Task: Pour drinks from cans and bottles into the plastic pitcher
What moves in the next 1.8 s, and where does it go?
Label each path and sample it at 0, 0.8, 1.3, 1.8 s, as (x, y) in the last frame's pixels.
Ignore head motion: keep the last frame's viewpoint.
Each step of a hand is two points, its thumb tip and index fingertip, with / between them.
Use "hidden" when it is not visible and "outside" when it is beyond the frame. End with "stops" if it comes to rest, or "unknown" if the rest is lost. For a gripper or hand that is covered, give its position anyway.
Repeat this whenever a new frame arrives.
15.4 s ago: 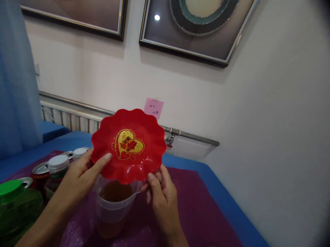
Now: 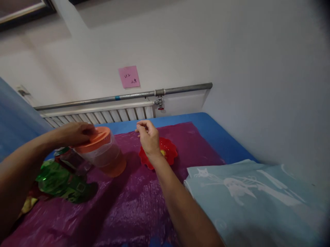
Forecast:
left hand: (89, 135)/(92, 137) (92, 136)/(100, 136) (95, 137)/(104, 139) (78, 135)/(84, 127)
right hand: (139, 124)/(137, 125) (137, 127)/(135, 128) (132, 132)/(129, 133) (131, 128)/(127, 129)

